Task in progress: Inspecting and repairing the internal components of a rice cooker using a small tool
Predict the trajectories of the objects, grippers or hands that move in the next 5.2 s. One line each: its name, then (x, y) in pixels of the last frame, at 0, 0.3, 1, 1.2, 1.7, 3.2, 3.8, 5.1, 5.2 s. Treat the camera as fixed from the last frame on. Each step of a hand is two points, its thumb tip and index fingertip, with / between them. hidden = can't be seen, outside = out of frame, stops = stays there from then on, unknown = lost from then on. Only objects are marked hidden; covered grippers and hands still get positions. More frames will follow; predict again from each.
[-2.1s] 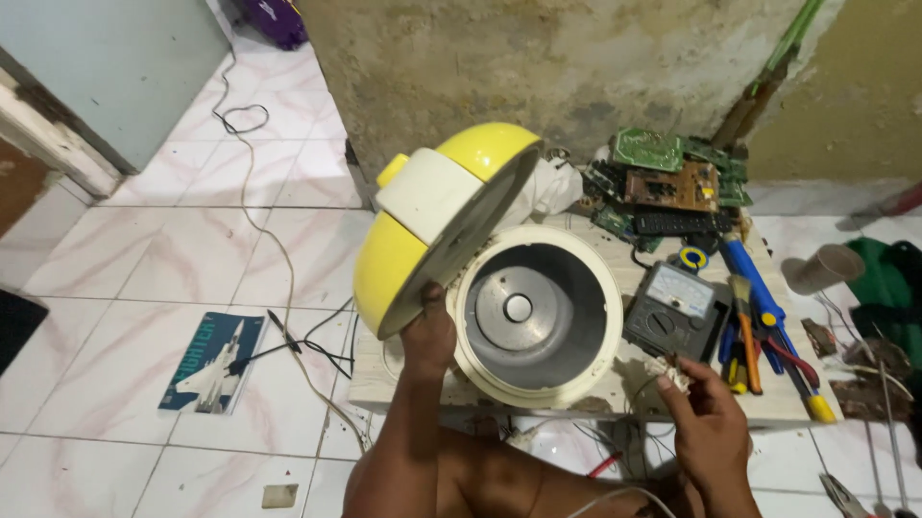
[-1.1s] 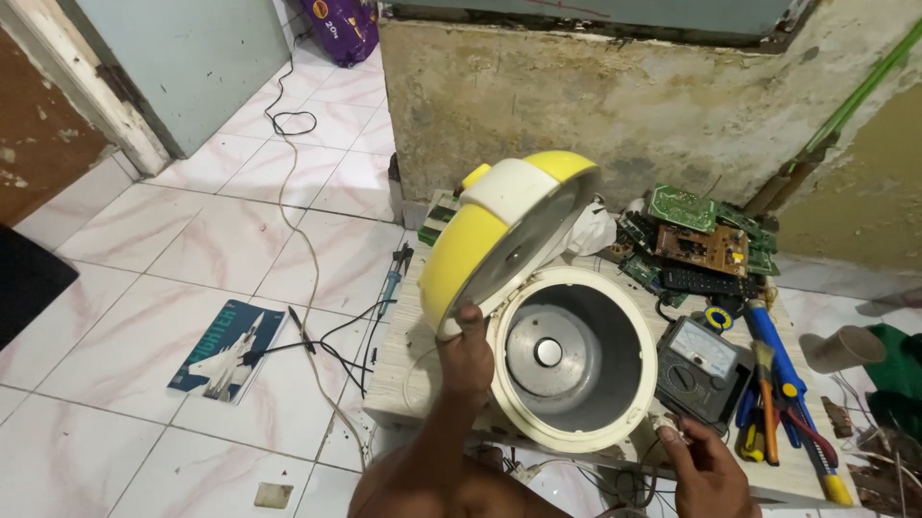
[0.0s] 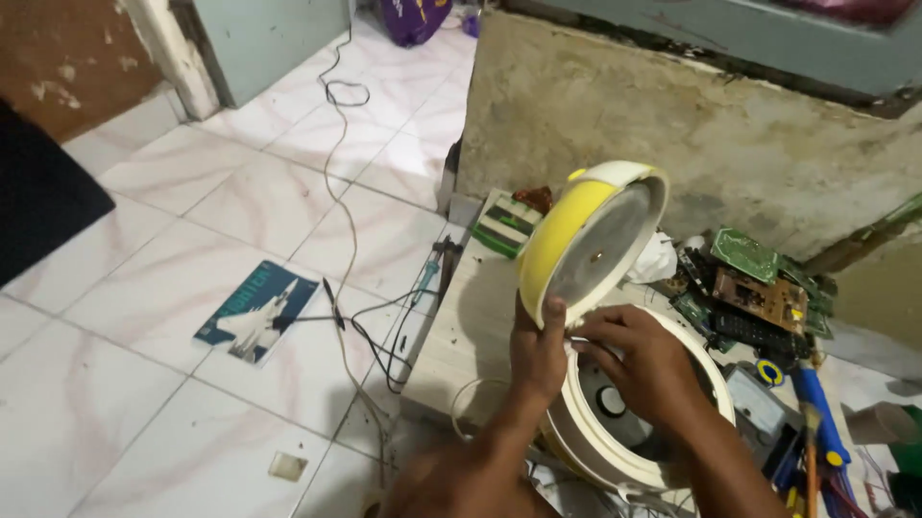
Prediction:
metal tweezers with white tissue wad: (579, 340) (594, 330) (594, 331) (594, 337) (590, 340) (601, 338) (597, 346) (609, 338) (634, 329)
left hand: (553, 304)/(539, 275) (556, 295)/(540, 272) (562, 309)/(541, 263) (568, 319)/(540, 270) (548, 322)/(547, 275) stops
right hand: (582, 347)/(574, 332) (635, 323)/(622, 311) (589, 334)/(591, 336) (574, 337)/(585, 345) (579, 334)/(576, 331) (586, 337)/(586, 331) (580, 341)/(578, 335) (591, 337)/(592, 337) (622, 327)/(620, 328)

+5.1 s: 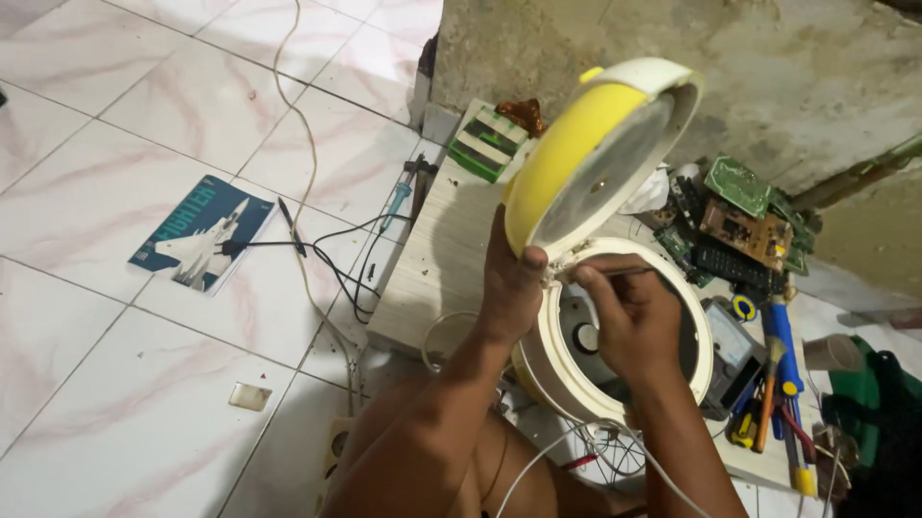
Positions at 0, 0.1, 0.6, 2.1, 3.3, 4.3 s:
metal tweezers with white tissue wad: (601, 272) (631, 263) (592, 275) (589, 268) (597, 275) (586, 275)
right hand: (580, 271)/(582, 270) (617, 259)/(615, 261) (574, 272)/(573, 264) (573, 264)/(574, 265) (577, 271)/(575, 266) (570, 269)/(573, 263)

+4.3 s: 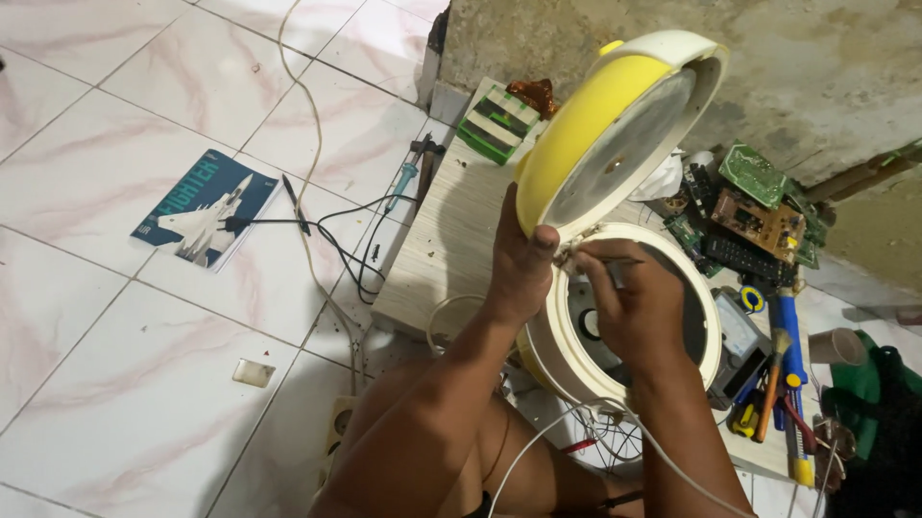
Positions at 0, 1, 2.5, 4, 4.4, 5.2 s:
metal tweezers with white tissue wad: (595, 259) (595, 258) (592, 265) (632, 253) (614, 251) (617, 251)
left hand: (545, 237)/(542, 176) (549, 236)/(546, 184) (545, 235)/(541, 178) (543, 228)/(543, 180) (584, 223)/(550, 165) (569, 256)/(539, 164)
right hand: (579, 253)/(582, 247) (576, 254)/(574, 247) (573, 266)/(572, 263) (639, 243)/(639, 234) (605, 247)/(604, 244) (610, 243)/(601, 241)

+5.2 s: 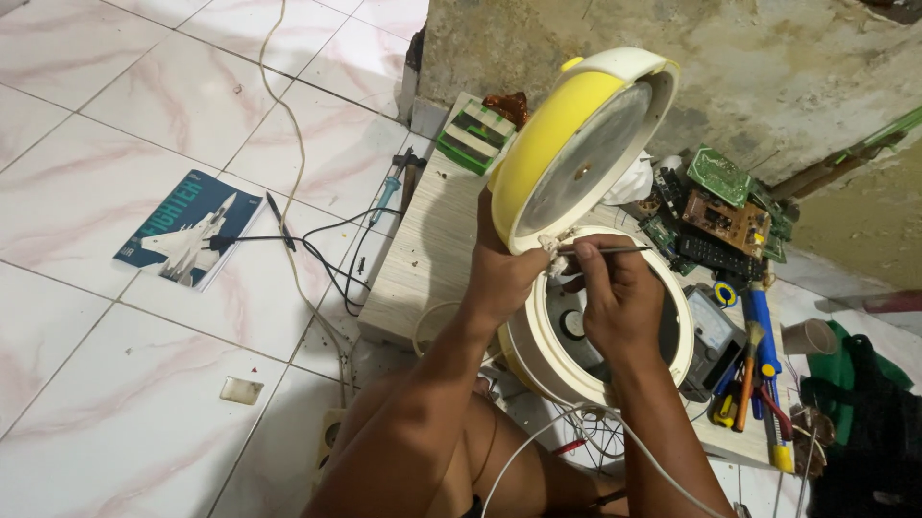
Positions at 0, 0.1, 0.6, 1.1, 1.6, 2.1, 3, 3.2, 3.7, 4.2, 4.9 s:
metal tweezers with white tissue wad: (592, 250) (592, 251) (608, 247) (594, 252) (577, 262) (595, 254) (597, 236) (582, 252) (598, 236) (600, 236) (629, 242)
left hand: (546, 258)/(514, 171) (554, 252)/(514, 168) (543, 258)/(516, 180) (541, 258)/(512, 173) (549, 237)/(517, 169) (549, 221)/(524, 171) (540, 220)/(525, 174) (540, 220)/(521, 169) (527, 216)/(524, 167) stops
right hand: (584, 243)/(577, 242) (585, 247)/(576, 244) (630, 241)/(612, 240) (576, 257)/(583, 247) (560, 257)/(563, 252) (579, 250)/(581, 246) (586, 229)/(586, 226) (554, 251)/(564, 249) (582, 229)/(592, 231) (588, 230)/(599, 232) (612, 237)/(627, 240)

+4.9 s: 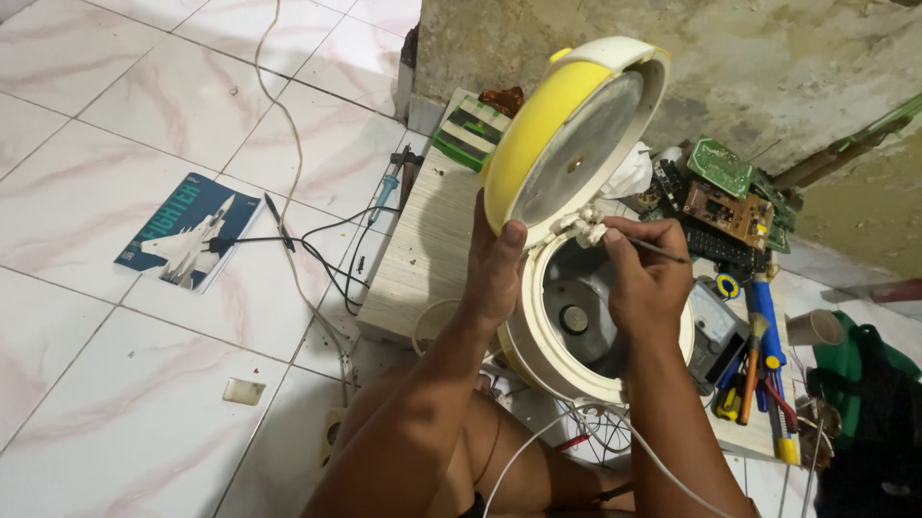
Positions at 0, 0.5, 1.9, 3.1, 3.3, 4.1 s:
metal tweezers with white tissue wad: (627, 237) (605, 237) (619, 236) (592, 255) (589, 263) (595, 237)
right hand: (610, 232)/(625, 235) (591, 239)/(597, 235) (606, 238)/(611, 229) (565, 247)/(571, 238) (556, 250)/(553, 241) (580, 230)/(583, 224)

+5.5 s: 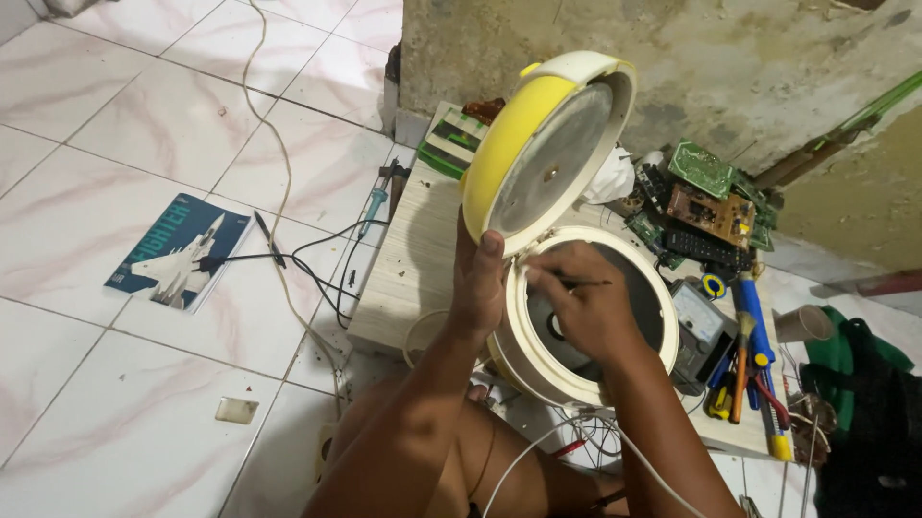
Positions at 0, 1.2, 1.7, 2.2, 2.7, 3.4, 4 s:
metal tweezers with white tissue wad: (568, 283) (552, 305) (593, 388) (545, 340) (604, 216) (587, 242) (607, 232)
right hand: (524, 271)/(525, 263) (526, 308)/(520, 301) (584, 404)/(567, 390) (533, 339)/(525, 327) (575, 223)/(583, 213) (580, 240)/(564, 226) (609, 223)/(602, 216)

